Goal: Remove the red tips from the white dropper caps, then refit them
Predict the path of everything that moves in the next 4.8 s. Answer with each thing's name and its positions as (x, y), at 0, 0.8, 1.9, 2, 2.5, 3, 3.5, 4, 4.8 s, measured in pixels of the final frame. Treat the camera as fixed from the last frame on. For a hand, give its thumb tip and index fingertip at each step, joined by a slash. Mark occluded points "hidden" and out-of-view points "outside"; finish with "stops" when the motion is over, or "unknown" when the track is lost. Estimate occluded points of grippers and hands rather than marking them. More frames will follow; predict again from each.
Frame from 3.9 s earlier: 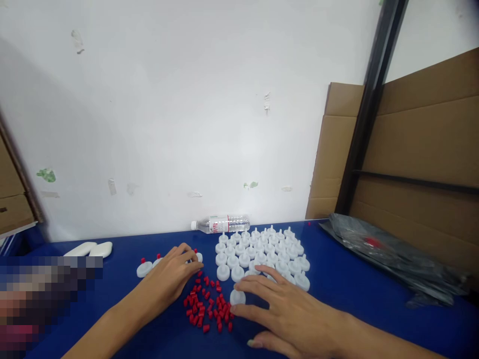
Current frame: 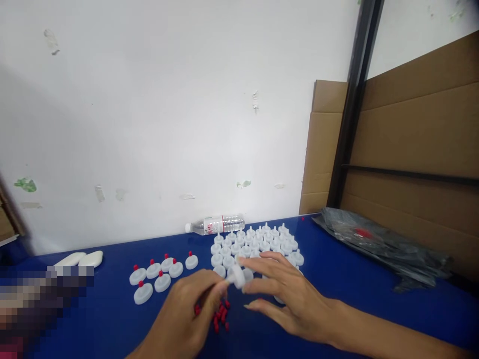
white dropper cap: (237, 276) (186, 274) stops
white dropper cap: (246, 276) (246, 280) (256, 303) (257, 307) (256, 302) (258, 320) (199, 273) hidden hidden
small red tip: hidden hidden hidden hidden (238, 301) (241, 318) hidden hidden hidden
left hand: (223, 281)/(217, 308) (185, 263)/(191, 264) (233, 305)/(246, 303) (236, 305)/(249, 305) (239, 305)/(247, 302) (241, 314)/(242, 337) (191, 266)/(189, 283) (177, 270)/(168, 284) (210, 276)/(224, 259)
right hand: (256, 302)/(248, 292) (251, 294)/(239, 275) (253, 330)/(250, 304) (253, 333)/(250, 310) (250, 325)/(252, 299) (259, 338)/(246, 338) (256, 291)/(252, 282) (263, 288)/(260, 299) (259, 296)/(264, 299)

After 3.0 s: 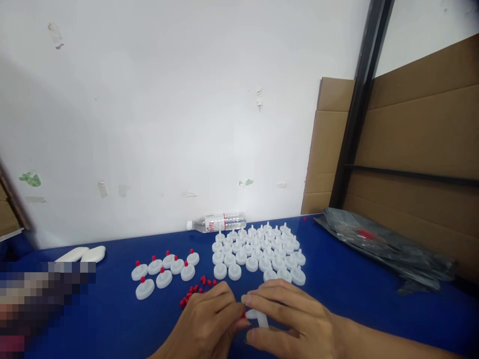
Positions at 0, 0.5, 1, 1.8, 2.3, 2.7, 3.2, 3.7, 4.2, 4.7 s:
white dropper cap: (260, 318) (201, 270) hidden hidden hidden hidden (169, 290) stops
white dropper cap: (220, 270) (220, 270) (220, 270) (220, 270) (217, 272) (216, 273) (221, 292) (235, 306) (233, 303) (237, 315)
small red tip: (243, 315) hidden hidden hidden hidden hidden (167, 280) stops
small red tip: hidden (261, 298) hidden hidden hidden hidden (251, 306) (248, 320) (247, 318) (247, 332)
left hand: (242, 311)/(243, 334) (194, 263)/(191, 280) (179, 266)/(169, 280) (212, 273)/(226, 256) (210, 268)/(216, 271) (215, 272)/(220, 273) (227, 295)/(236, 291) (225, 319)/(252, 297) (223, 322)/(258, 281) (260, 350)/(261, 283)
right hand: (261, 336)/(248, 335) (258, 289)/(254, 280) (265, 286)/(261, 296) (260, 294)/(265, 297) (262, 287)/(264, 292) (260, 297)/(253, 300) (256, 308)/(248, 306) (255, 324)/(254, 326) (256, 318)/(255, 326) (249, 332)/(256, 311)

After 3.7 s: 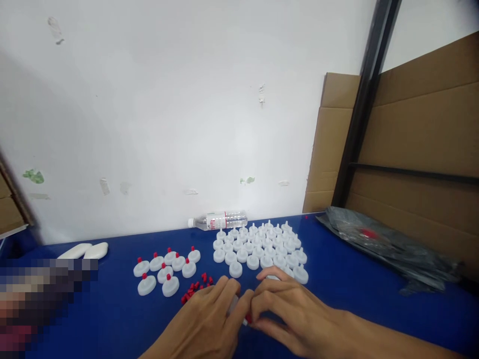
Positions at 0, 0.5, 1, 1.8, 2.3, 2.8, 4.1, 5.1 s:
white dropper cap: (235, 304) (234, 301) (237, 312) (239, 314) (172, 249) hidden (134, 263) (134, 263)
small red tip: (249, 318) (248, 316) (247, 329) (249, 340) (179, 240) hidden (132, 254) (132, 254)
left hand: (225, 316)/(252, 295) (223, 319)/(259, 279) (260, 348)/(261, 281) (267, 353)/(273, 295) (180, 242)/(178, 245) (137, 228)/(130, 247) (213, 276)/(221, 279) (241, 314)/(252, 315)
right hand: (255, 322)/(254, 324) (256, 316)/(255, 324) (249, 329)/(256, 309) (253, 336)/(236, 285) (262, 307)/(244, 285) (260, 278)/(249, 274) (259, 294)/(244, 290) (256, 321)/(243, 272)

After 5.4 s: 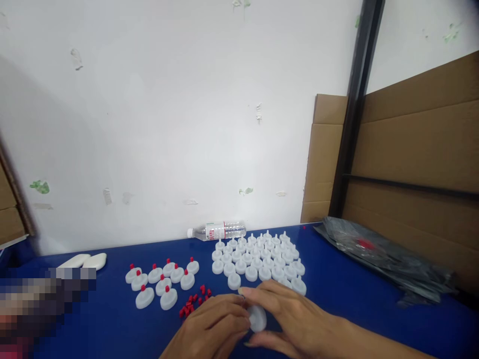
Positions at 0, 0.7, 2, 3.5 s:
white dropper cap: (256, 318) (263, 323) (230, 324) hidden
left hand: (243, 330)/(256, 332) (237, 324)/(249, 324) (214, 316)/(227, 316) unknown
right hand: (253, 348)/(244, 292) (254, 358)/(248, 307) (269, 313)/(251, 310) (291, 243)/(280, 237)

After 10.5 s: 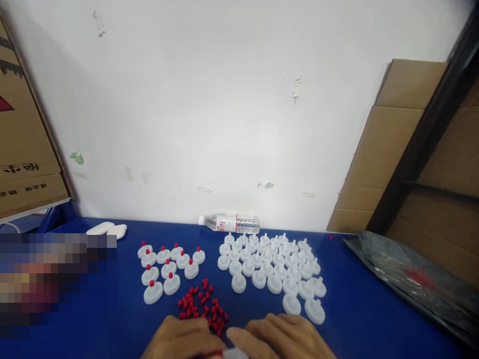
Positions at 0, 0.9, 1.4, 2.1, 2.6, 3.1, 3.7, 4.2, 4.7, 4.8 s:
white dropper cap: (239, 283) (239, 283) (240, 284) (242, 288) (239, 301) (248, 306) (241, 331) (239, 338) (237, 345) (230, 318)
small red tip: hidden (197, 270) (201, 266) (204, 260) stops

